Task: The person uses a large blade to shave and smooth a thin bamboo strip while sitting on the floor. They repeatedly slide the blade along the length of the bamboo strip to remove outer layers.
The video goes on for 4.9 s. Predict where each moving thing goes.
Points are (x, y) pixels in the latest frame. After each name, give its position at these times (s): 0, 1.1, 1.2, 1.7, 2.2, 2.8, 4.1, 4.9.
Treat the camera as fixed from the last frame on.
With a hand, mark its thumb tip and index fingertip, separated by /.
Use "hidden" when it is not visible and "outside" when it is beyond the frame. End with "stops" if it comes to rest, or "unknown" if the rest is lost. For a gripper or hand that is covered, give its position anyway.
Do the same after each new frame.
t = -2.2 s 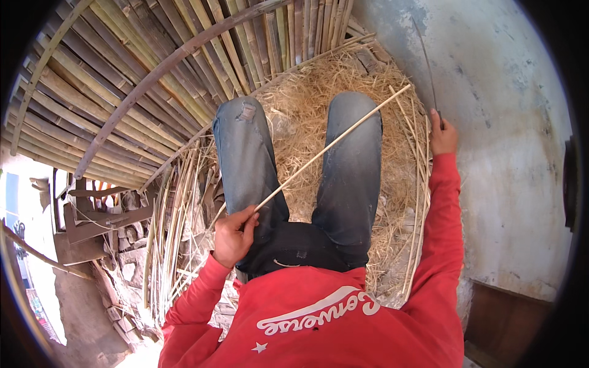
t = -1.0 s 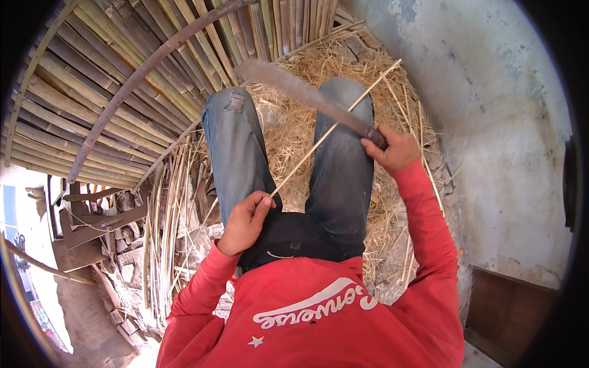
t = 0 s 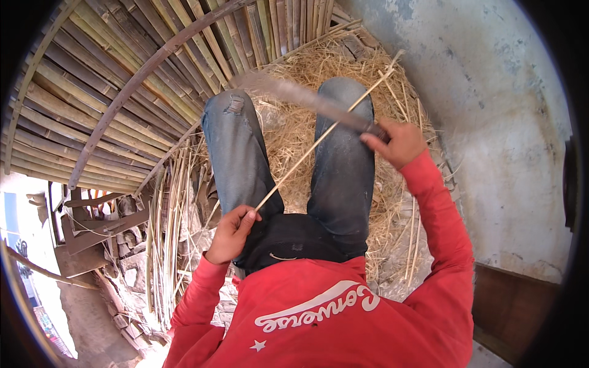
large machete with dark handle: (324, 107) (317, 129) (324, 107) (325, 104) (356, 77) (348, 80) (396, 70) (378, 63)
left hand: (253, 212)/(258, 221) (264, 203)/(274, 220) (262, 204)/(272, 220) (258, 209)/(268, 225) (256, 208)/(266, 224) (264, 206)/(272, 217) (250, 199)/(258, 212) (250, 201)/(257, 209)
right hand: (364, 138)/(380, 130) (356, 153)/(378, 145) (363, 140)/(383, 135) (364, 135)/(383, 132) (378, 109)/(397, 113) (374, 120)/(390, 121) (398, 82)/(404, 101) (394, 98)/(409, 107)

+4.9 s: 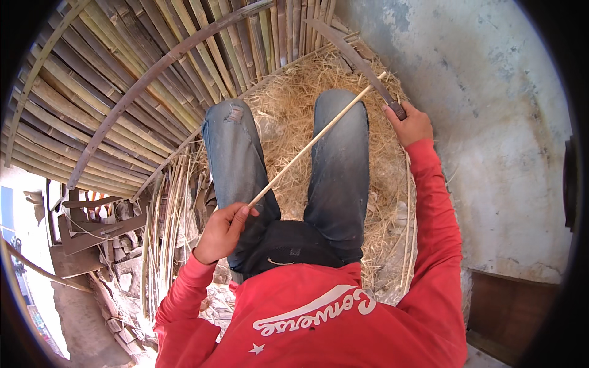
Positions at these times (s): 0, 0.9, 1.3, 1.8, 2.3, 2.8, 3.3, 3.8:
thin bamboo strip: (300, 155) (296, 154) (303, 153) (299, 150) (291, 156) (288, 160) (293, 158) (271, 149)
large machete with dark handle: (370, 75) (347, 97) (356, 87) (357, 77) (370, 75) (407, 92) (342, 103) (414, 86)
left hand: (247, 208)/(253, 216) (244, 213)/(251, 222) (248, 213)/(256, 224) (246, 207)/(255, 221) (238, 216)/(245, 227) (231, 221)/(237, 224) (241, 211)/(241, 204) (219, 214)/(222, 214)
right hand: (386, 108)/(401, 117) (376, 134)/(393, 134) (379, 122)/(391, 126) (378, 110)/(395, 115) (387, 112)/(400, 116) (411, 114)/(418, 123) (370, 139)/(387, 141) (416, 117)/(416, 134)

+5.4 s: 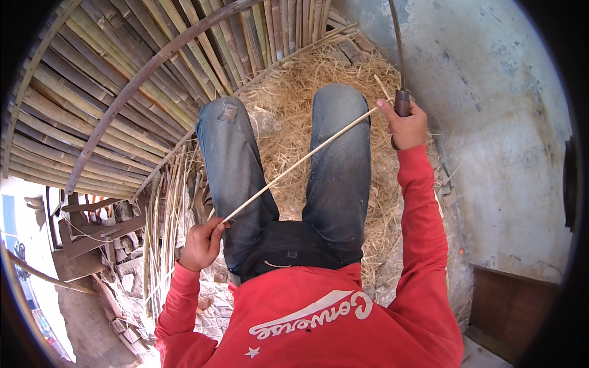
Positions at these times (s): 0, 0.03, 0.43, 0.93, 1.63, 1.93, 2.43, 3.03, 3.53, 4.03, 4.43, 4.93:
large machete with dark handle: (402, 72) (402, 72) (404, 71) (385, 86) (378, 85) (358, 89) (366, 80) (380, 83) (390, 87) (392, 92) (335, 107) (407, 98)
left hand: (222, 224)/(226, 226) (222, 224)/(226, 226) (222, 224)/(227, 227) (224, 225)/(227, 227) (230, 227)/(232, 232) (227, 226)/(231, 232) (233, 224)/(237, 232) (227, 235)/(233, 246) (219, 240)/(226, 252) (215, 236)/(221, 243) (218, 227)/(222, 230) (215, 228)/(218, 222)
right hand: (379, 103)/(390, 110) (378, 103)/(389, 110) (383, 98)/(388, 107) (395, 118)/(404, 126) (391, 121)/(398, 130) (378, 132)/(390, 139) (380, 116)/(389, 125) (392, 120)/(401, 131) (397, 118)/(405, 129) (397, 123)/(408, 133) (366, 153)/(386, 155) (409, 124)/(410, 137)

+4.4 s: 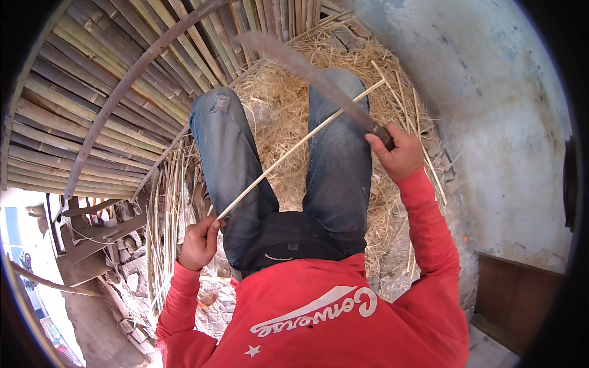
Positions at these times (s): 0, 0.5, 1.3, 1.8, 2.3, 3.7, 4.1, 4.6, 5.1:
thin bamboo strip: (278, 163) (277, 162) (283, 158) (296, 149) (285, 148) (303, 143) (304, 141) (308, 135) (299, 134)
large machete with dark handle: (331, 92) (406, 81) (399, 87) (373, 73) (384, 79) (402, 96) (402, 101) (373, 110) (411, 85)
left hand: (217, 222)/(221, 224) (214, 223)/(216, 216) (222, 216)/(226, 217) (250, 200)/(249, 197) (199, 219)/(197, 210) (253, 190)/(246, 204) (260, 184)/(253, 199) (275, 171)/(268, 185) (260, 175)/(253, 191)
right hand: (366, 138)/(386, 140) (410, 108)/(410, 122) (404, 114)/(399, 130) (376, 111)/(371, 124) (382, 118)/(381, 114) (402, 124)/(398, 131) (403, 133)/(400, 139) (378, 152)/(377, 157) (410, 113)/(407, 121)

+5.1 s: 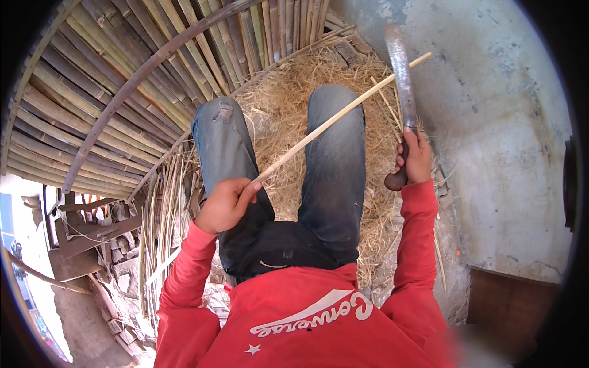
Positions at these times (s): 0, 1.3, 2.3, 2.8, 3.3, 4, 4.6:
thin bamboo strip: (297, 147) (298, 147) (293, 147) (289, 144) (305, 138) (312, 143) (317, 141)
large machete with dark handle: (407, 103) (408, 100) (421, 99) (400, 104) (367, 113) (347, 123) (345, 125)
left hand: (258, 185)/(250, 200) (260, 183)/(248, 189) (240, 191)/(232, 191) (233, 192)/(227, 193) (262, 181)/(255, 184) (284, 172)/(272, 180) (298, 162)/(284, 175)
right hand: (405, 130)/(402, 137) (401, 123)/(396, 132) (412, 117)/(408, 126) (396, 126)/(391, 132) (373, 145)/(370, 151) (355, 157)/(356, 164) (359, 161)/(358, 168)

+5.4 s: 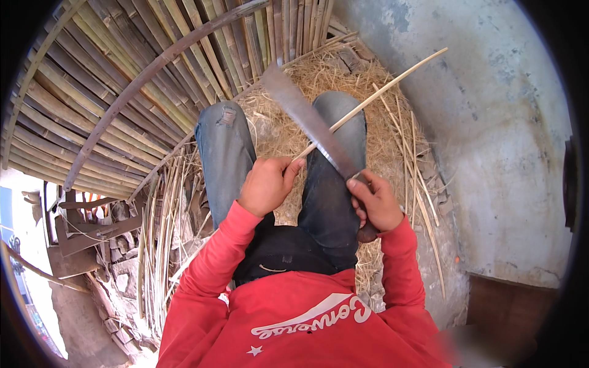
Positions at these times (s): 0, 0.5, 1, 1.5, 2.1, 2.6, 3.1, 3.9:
thin bamboo strip: (316, 144) (315, 146) (314, 145) (311, 146) (314, 140) (299, 144) (304, 143) (306, 146)
large machete with dark handle: (329, 147) (344, 138) (347, 127) (361, 118) (355, 127) (386, 117) (402, 119) (384, 116)
left hand: (301, 162)/(290, 172) (298, 163)/(293, 185) (288, 161)/(271, 180) (286, 160)/(268, 181) (286, 162)/(278, 181) (226, 195)/(225, 187) (241, 185)/(239, 179) (255, 181)/(253, 178)
right hand: (353, 178)/(352, 184) (365, 172)/(366, 178) (368, 160)/(369, 166) (362, 155)/(364, 161) (368, 161)/(369, 168) (387, 141)/(383, 151) (397, 145)/(391, 154) (377, 146)/(372, 156)

